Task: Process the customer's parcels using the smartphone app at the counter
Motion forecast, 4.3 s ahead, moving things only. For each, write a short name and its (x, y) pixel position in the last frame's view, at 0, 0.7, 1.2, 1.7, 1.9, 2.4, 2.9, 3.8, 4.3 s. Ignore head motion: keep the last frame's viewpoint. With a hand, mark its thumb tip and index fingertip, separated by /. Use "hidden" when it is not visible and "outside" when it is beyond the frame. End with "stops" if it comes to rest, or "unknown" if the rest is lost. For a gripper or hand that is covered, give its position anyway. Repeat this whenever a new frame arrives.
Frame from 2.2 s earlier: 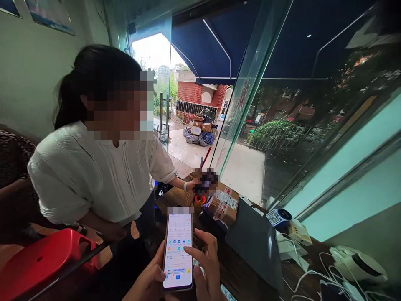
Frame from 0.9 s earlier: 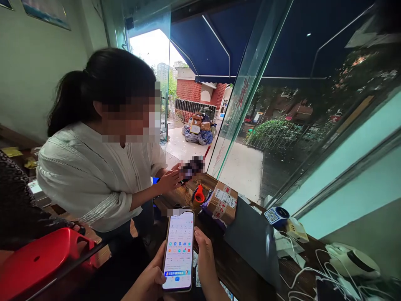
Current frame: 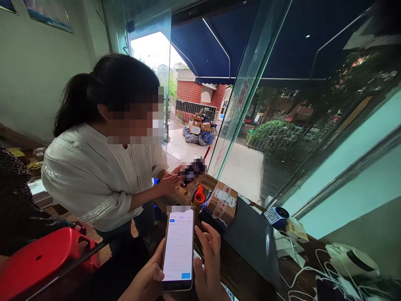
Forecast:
smartphone in a tan case: (179, 249) (179, 255) (179, 255) (179, 257) (179, 257) (177, 255) (178, 256) (188, 254) (185, 254)
left hand: (163, 273)/(177, 232) (161, 282)/(178, 236) (160, 285)/(177, 232) (157, 291)/(174, 240) (160, 290)/(174, 239) (158, 284)/(174, 235) (159, 282)/(175, 239) (168, 292)/(182, 242) (163, 292)/(181, 241)
right hand: (197, 257)/(196, 228) (198, 263)/(191, 237) (202, 248)/(201, 225) (194, 224)/(193, 238) (192, 225)/(191, 238) (186, 243)/(178, 238) (189, 242)/(177, 238) (192, 223)/(193, 219) (188, 223)/(191, 219)

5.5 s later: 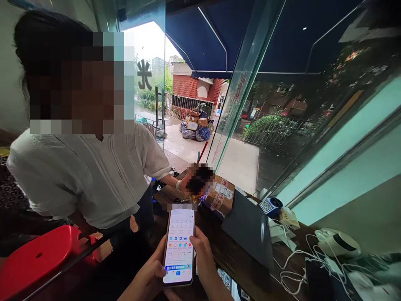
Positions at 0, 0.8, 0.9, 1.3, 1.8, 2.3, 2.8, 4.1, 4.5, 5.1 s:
smartphone in a tan case: (180, 246) (206, 246) (211, 246) (229, 250) (237, 249) (214, 246) (187, 249) (169, 238) (176, 219) (184, 204)
left hand: (162, 277)/(178, 230) (196, 277)/(204, 230) (204, 278)/(205, 228) (224, 283)/(216, 235) (238, 283)/(228, 233) (211, 278)/(205, 229) (175, 285)/(174, 235) (156, 260)/(160, 234) (163, 225)/(168, 206) (174, 205)/(179, 192)
right hand: (187, 233)/(180, 227) (224, 258)/(220, 226) (227, 241)/(216, 221) (239, 232)/(221, 220) (246, 263)/(239, 231) (235, 247)/(231, 214) (188, 228)/(187, 217) (176, 253)/(177, 229) unknown

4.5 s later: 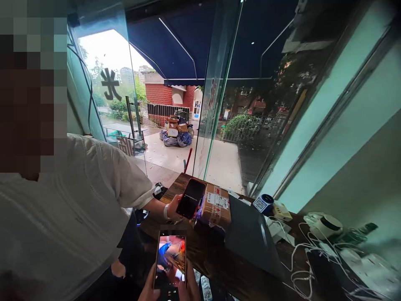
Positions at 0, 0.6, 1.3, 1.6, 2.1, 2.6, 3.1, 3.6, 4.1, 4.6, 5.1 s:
smartphone in a tan case: (171, 266) (178, 238) (181, 232) (181, 231) (181, 230) (181, 229) (178, 238) (177, 243) (179, 234) (183, 240) (179, 239)
left hand: (154, 285)/(158, 247) (166, 245)/(170, 221) (170, 240)/(174, 219) (170, 239)/(174, 218) (171, 238)/(175, 219) (171, 239)/(176, 219) (165, 259)/(173, 226) (161, 261)/(171, 228) (168, 242)/(171, 221) (172, 250)/(177, 229) (167, 248)/(174, 229)

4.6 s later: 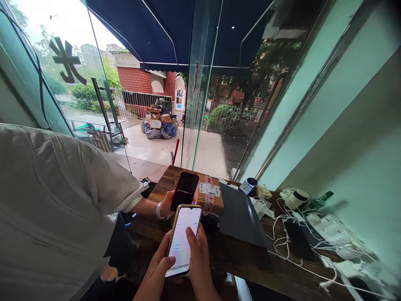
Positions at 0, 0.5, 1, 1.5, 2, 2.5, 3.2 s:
smartphone in a tan case: (183, 240) (178, 240) (184, 248) (181, 248) (177, 231) (176, 227) (177, 226)
left hand: (171, 254)/(174, 229) (166, 254)/(171, 229) (171, 263)/(176, 235) (166, 257)/(169, 232) (165, 240)/(171, 220) (166, 236)/(172, 217) (167, 236)/(172, 216)
right hand: (186, 226)/(187, 214) (182, 247)/(183, 226) (191, 237)/(193, 218) (183, 270)/(186, 231) (173, 259)/(186, 224) (172, 251)/(184, 220) (176, 248)/(187, 220)

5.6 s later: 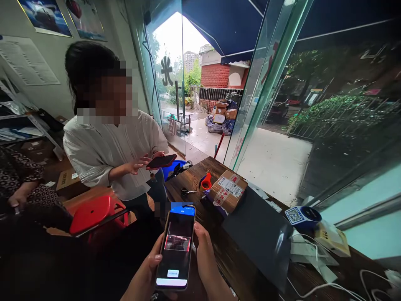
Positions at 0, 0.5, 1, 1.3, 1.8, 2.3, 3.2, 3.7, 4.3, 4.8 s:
left hand: (161, 254)/(173, 236) (166, 257)/(178, 233) (165, 258)/(177, 232) (164, 256)/(176, 232) (159, 258)/(173, 236) (158, 260)/(172, 236) (156, 260)/(168, 236) (152, 256)/(167, 231) (153, 261)/(162, 233) (152, 257)/(162, 231)
right hand: (195, 223)/(182, 224) (188, 236)/(182, 238) (187, 229)/(180, 235) (184, 235)/(179, 239) (188, 229)/(178, 229) (183, 234)/(176, 233) (197, 237)/(195, 215) (192, 232)/(185, 219) (188, 222)/(177, 226) (190, 222)/(177, 228)

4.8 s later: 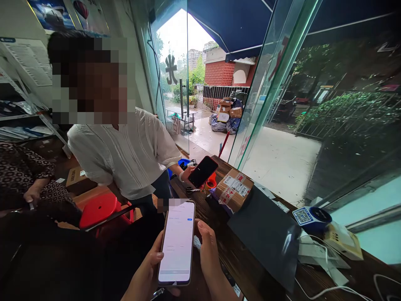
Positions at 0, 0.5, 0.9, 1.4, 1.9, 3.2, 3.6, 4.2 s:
smartphone in a tan case: (177, 242) (178, 239) (176, 238) (176, 232) (180, 234) (154, 267) (122, 271) (114, 271)
left hand: (161, 252)/(170, 227) (164, 250)/(172, 226) (161, 249)/(171, 226) (161, 244)/(170, 226) unknown
right hand: (199, 219)/(185, 225) (191, 216)/(181, 224) (192, 215)/(184, 223) (189, 215)/(179, 219) (190, 218)/(179, 221) (163, 245)/(158, 239) (144, 236)/(138, 232) (137, 244)/(129, 235)

